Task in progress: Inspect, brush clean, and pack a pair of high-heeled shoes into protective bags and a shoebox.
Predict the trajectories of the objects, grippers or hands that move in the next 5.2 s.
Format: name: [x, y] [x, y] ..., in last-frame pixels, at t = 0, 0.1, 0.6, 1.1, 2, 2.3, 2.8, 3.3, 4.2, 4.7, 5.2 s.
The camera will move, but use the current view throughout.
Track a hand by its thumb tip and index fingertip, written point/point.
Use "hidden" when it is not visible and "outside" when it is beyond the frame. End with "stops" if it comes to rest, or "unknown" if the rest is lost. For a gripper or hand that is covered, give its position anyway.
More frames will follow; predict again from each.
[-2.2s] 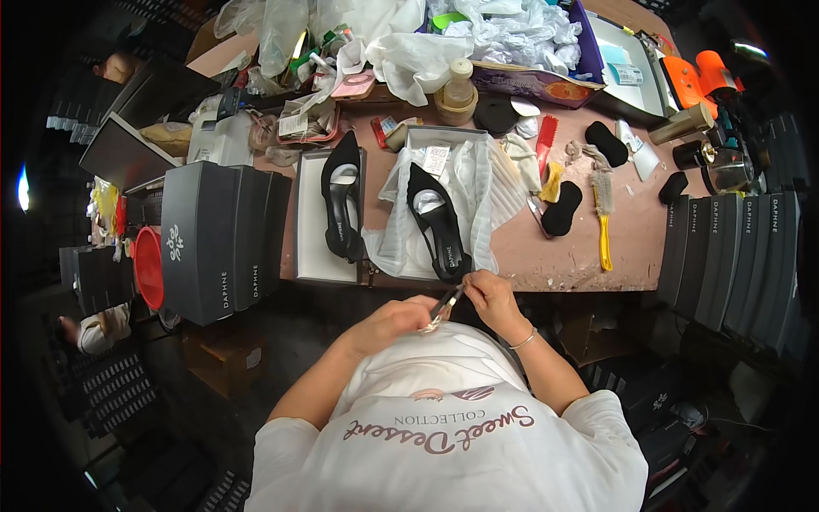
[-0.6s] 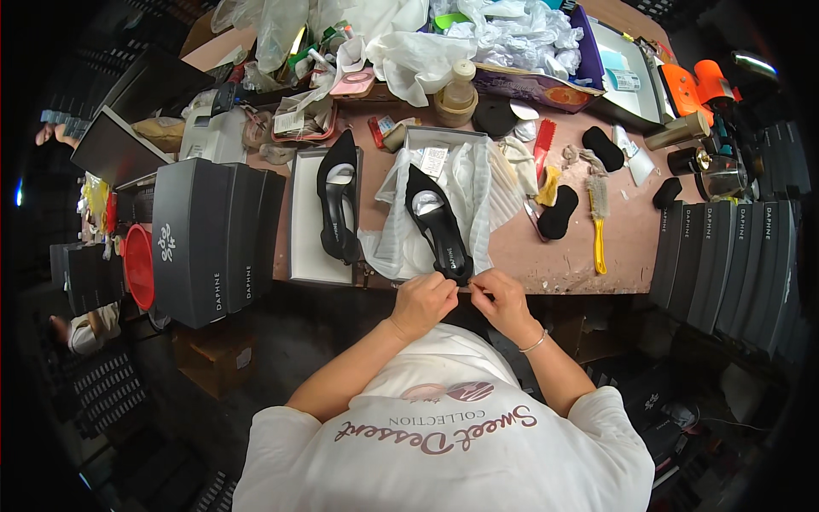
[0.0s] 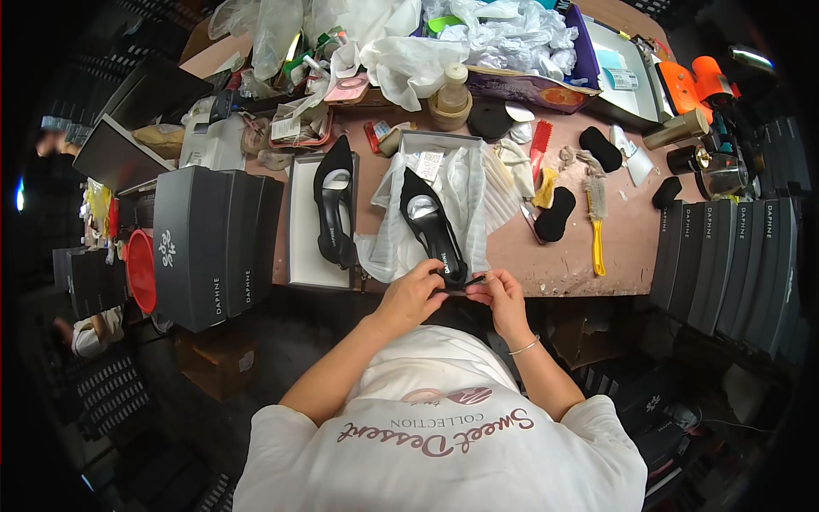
black pointed high-heeled shoe: [430, 224] [428, 224] [430, 228] [425, 220] [351, 238] [341, 247] [349, 253] [395, 208] [340, 282] [404, 284] [407, 293]
thin black ankle strap: [461, 287] [463, 283] [468, 284] [441, 242] [415, 240] [388, 293] [419, 253] [414, 278] [416, 239] hidden hidden
left hand: [440, 296]/[436, 290] [428, 295]/[428, 288] [421, 248]/[425, 231] [398, 261]/[416, 262] [369, 252]/[401, 246] [367, 262]/[399, 250] [359, 252]/[389, 232] [351, 208]/[375, 203] [356, 225]/[393, 236] [362, 218]/[389, 215] [362, 216]/[383, 213]
right hand: [489, 272]/[479, 276] [492, 267]/[482, 272] [481, 277]/[484, 274] [442, 292]/[447, 280] [419, 300]/[408, 289] [404, 347]/[391, 342] [424, 279]/[421, 250] [416, 257]/[407, 230] [554, 220]/[567, 207] [417, 257]/[409, 236] [394, 263]/[382, 254]

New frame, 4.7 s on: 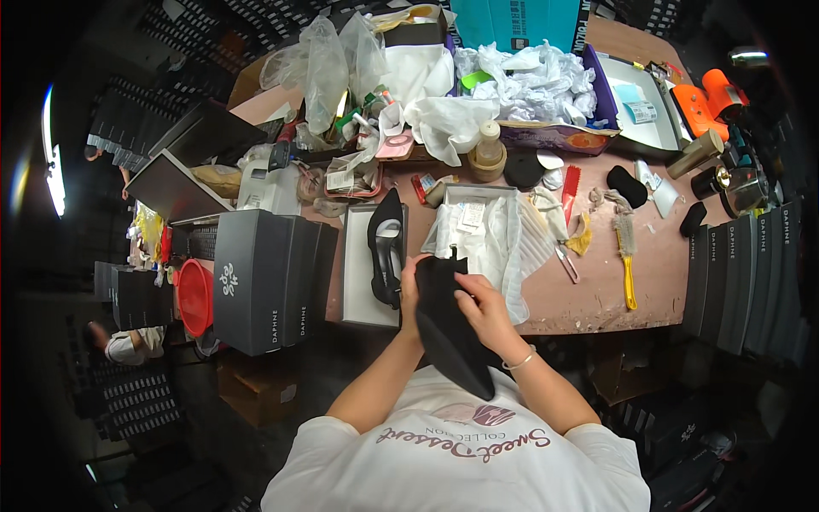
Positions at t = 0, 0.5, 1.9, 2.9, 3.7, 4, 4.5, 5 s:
black pointed high-heeled shoe: [448, 323] [448, 334] [361, 284] [432, 324] [459, 274] [462, 264] stops
black pointed high-heeled shoe: [385, 244] [385, 244] [385, 244] [385, 244] [385, 244] [385, 250] [381, 261] [393, 255]
black oval sponge: hidden hidden [509, 313] [560, 259] [560, 259] [561, 252] hidden hidden
left hand: [411, 264]/[435, 262] [411, 263]/[429, 260] [393, 267]/[410, 271] [503, 341]/[515, 351] [453, 274]/[466, 252] [385, 257]/[371, 249] [366, 267]/[398, 262] [371, 255]/[411, 261]
right hand: [460, 298]/[453, 280] [439, 304]/[429, 296] [522, 327]/[512, 316] [502, 381]/[502, 331] [478, 330]/[488, 310] [560, 277]/[568, 257] [481, 275]/[478, 247] [440, 299]/[429, 291]

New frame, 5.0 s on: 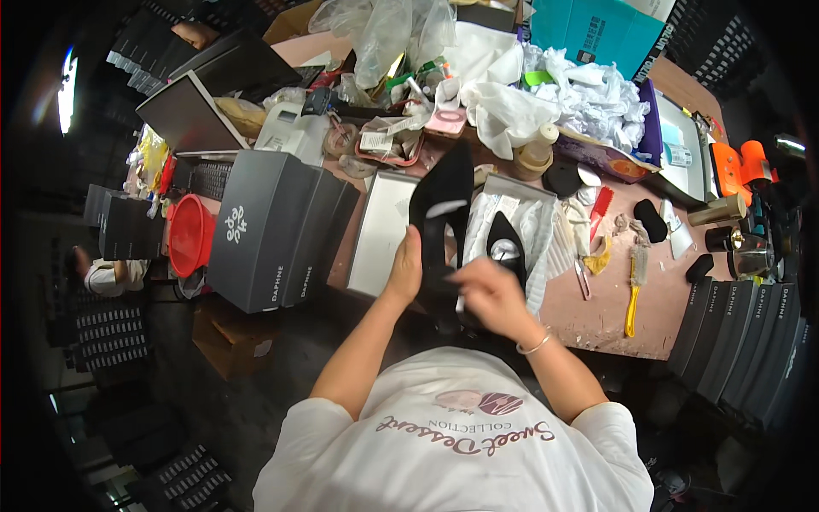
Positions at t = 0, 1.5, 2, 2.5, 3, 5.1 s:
black pointed high-heeled shoe: [442, 233] [412, 253] [388, 239] [427, 267] [386, 253] [397, 230]
black oval sponge: hidden [457, 276] [447, 297] [469, 285] hidden [576, 273]
left hand: [407, 226]/[443, 241] [413, 260]/[428, 260] [379, 254]/[395, 248] [415, 278]/[423, 258] [387, 252]/[409, 255] [380, 306]/[398, 309]
right hand: [470, 288]/[460, 278] [475, 293]/[471, 272] [461, 320]/[453, 305] [479, 314]/[467, 300] [453, 309]/[440, 289] [410, 319]/[405, 279]

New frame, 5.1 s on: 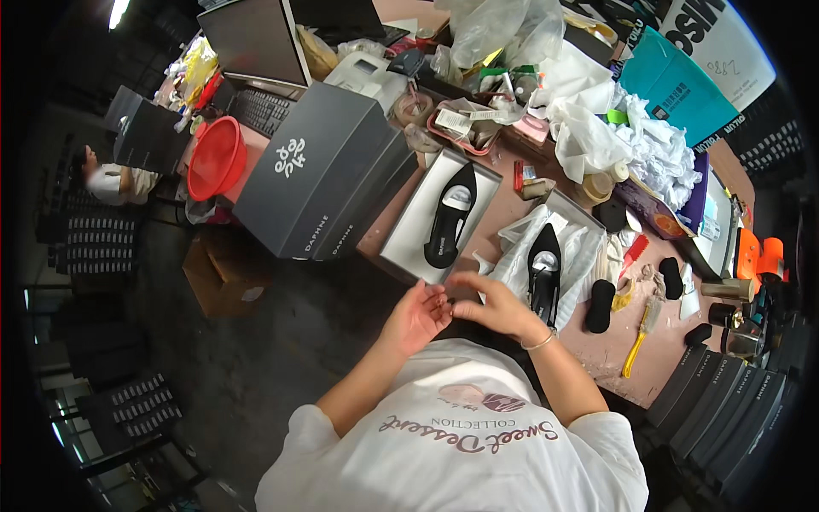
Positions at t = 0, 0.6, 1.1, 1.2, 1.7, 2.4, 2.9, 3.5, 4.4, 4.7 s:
black pointed high-heeled shoe: [450, 215] [450, 215] [450, 215] [450, 215] [450, 215] [450, 215] [450, 215] [450, 215] [467, 243] [525, 320]
thin black ankle strap: [450, 303] [459, 299] [460, 309] [456, 312] [441, 266] [420, 260] [424, 266] [466, 264] hidden hidden
left hand: [419, 287]/[437, 295] [443, 301]/[446, 286] [449, 310]/[456, 305] [450, 313]/[454, 308] [429, 272]/[428, 261] [415, 267]/[415, 264] [403, 262]/[401, 260] [416, 250]/[418, 252] [443, 301]/[456, 241] [504, 365]/[531, 290]
right hand: [448, 308]/[453, 267] [466, 302]/[465, 296] [466, 312]/[463, 307] [462, 314]/[460, 310] [450, 270]/[453, 267] [428, 269]/[435, 259] [456, 273]/[442, 246] [481, 252]/[481, 248] [450, 292]/[451, 269] [553, 295]/[553, 281]

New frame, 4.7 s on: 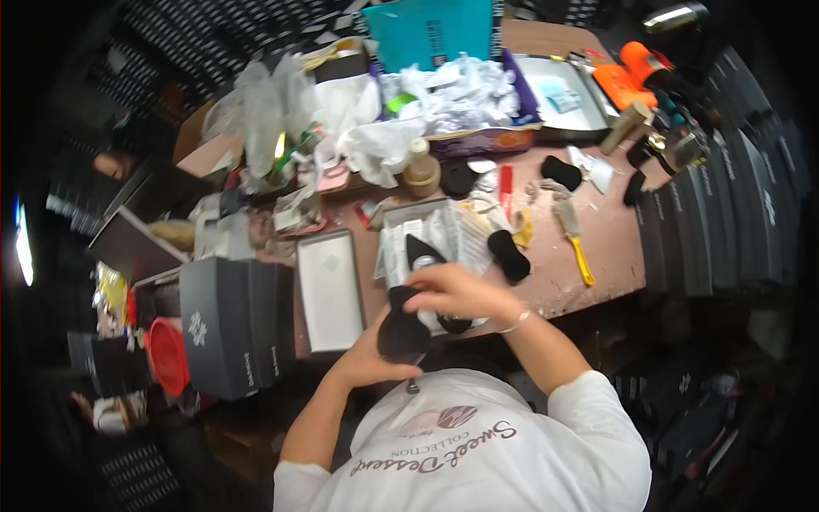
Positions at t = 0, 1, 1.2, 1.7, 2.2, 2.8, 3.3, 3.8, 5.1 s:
black pointed high-heeled shoe: [403, 333] [402, 324] [401, 354] [351, 362] [316, 358] [293, 332] [324, 324] [366, 333] [338, 392]
yellow-handled brush: [575, 239] [480, 251] [468, 234] [389, 248] [363, 262] [419, 393] [380, 368] [402, 268] [575, 229]
thin black ankle strap: hidden hidden hidden [343, 309] [292, 306] [239, 297] hidden hidden hidden
left hand: [418, 377]/[402, 303] [427, 367]/[417, 310] [418, 387]/[403, 335] [374, 406]/[363, 339] [298, 360]/[319, 297] [226, 306]/[262, 300] [252, 293]/[288, 296] [285, 284]/[320, 283] [325, 356]/[368, 338]
right hand: [415, 295]/[416, 282] [500, 274]/[495, 240] [469, 266]/[450, 244] [411, 279]/[386, 258] [376, 289]/[359, 258] [431, 391]/[410, 368] [403, 377]/[383, 354] [419, 288]/[419, 252] [406, 403]/[369, 374]

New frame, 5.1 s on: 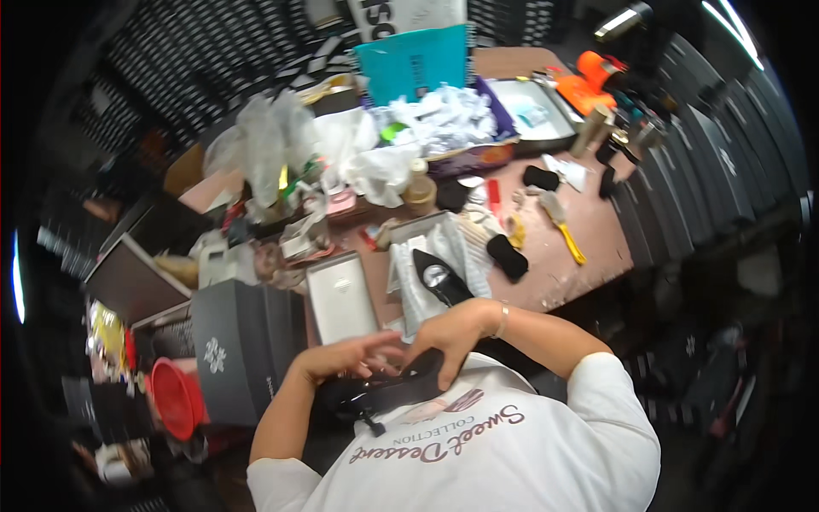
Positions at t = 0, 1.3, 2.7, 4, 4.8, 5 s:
black pointed high-heeled shoe: [381, 389] [441, 287] [406, 308] [408, 315] [410, 314] [414, 313]
small off-white cloth: [480, 218] [509, 216] [490, 168] [415, 270] [405, 263] [412, 238]
translucent plastic bottle: [418, 182] [418, 182] [448, 182] [428, 170] stops
left hand: [366, 353]/[398, 340] [436, 292]/[440, 270] [370, 294]/[421, 288] [400, 324]/[425, 315] [387, 325]/[425, 317] [384, 327]/[425, 313]
right hand: [449, 388]/[406, 370] [509, 215]/[500, 206] [482, 171]/[488, 158] [422, 307]/[421, 300] [407, 301]/[409, 292] [410, 287]/[411, 276]

